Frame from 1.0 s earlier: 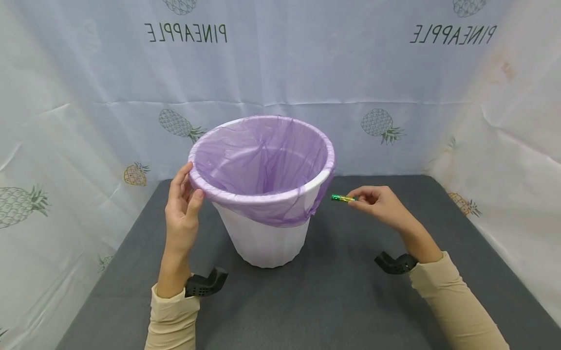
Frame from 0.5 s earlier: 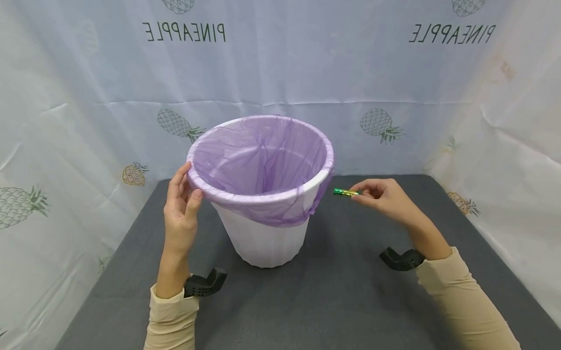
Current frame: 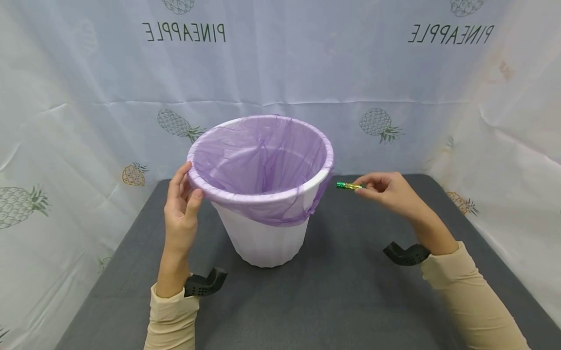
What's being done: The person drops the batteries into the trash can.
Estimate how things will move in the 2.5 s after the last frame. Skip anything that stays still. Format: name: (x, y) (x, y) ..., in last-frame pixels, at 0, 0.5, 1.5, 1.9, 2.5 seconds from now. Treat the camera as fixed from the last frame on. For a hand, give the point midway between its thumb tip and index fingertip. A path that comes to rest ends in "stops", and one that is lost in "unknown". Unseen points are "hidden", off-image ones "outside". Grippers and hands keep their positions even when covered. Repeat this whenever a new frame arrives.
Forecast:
green and gold battery: (350, 186) (351, 175) (353, 160) (345, 157) hidden
right hand: (357, 191) (359, 181) (362, 166) (353, 163) unknown

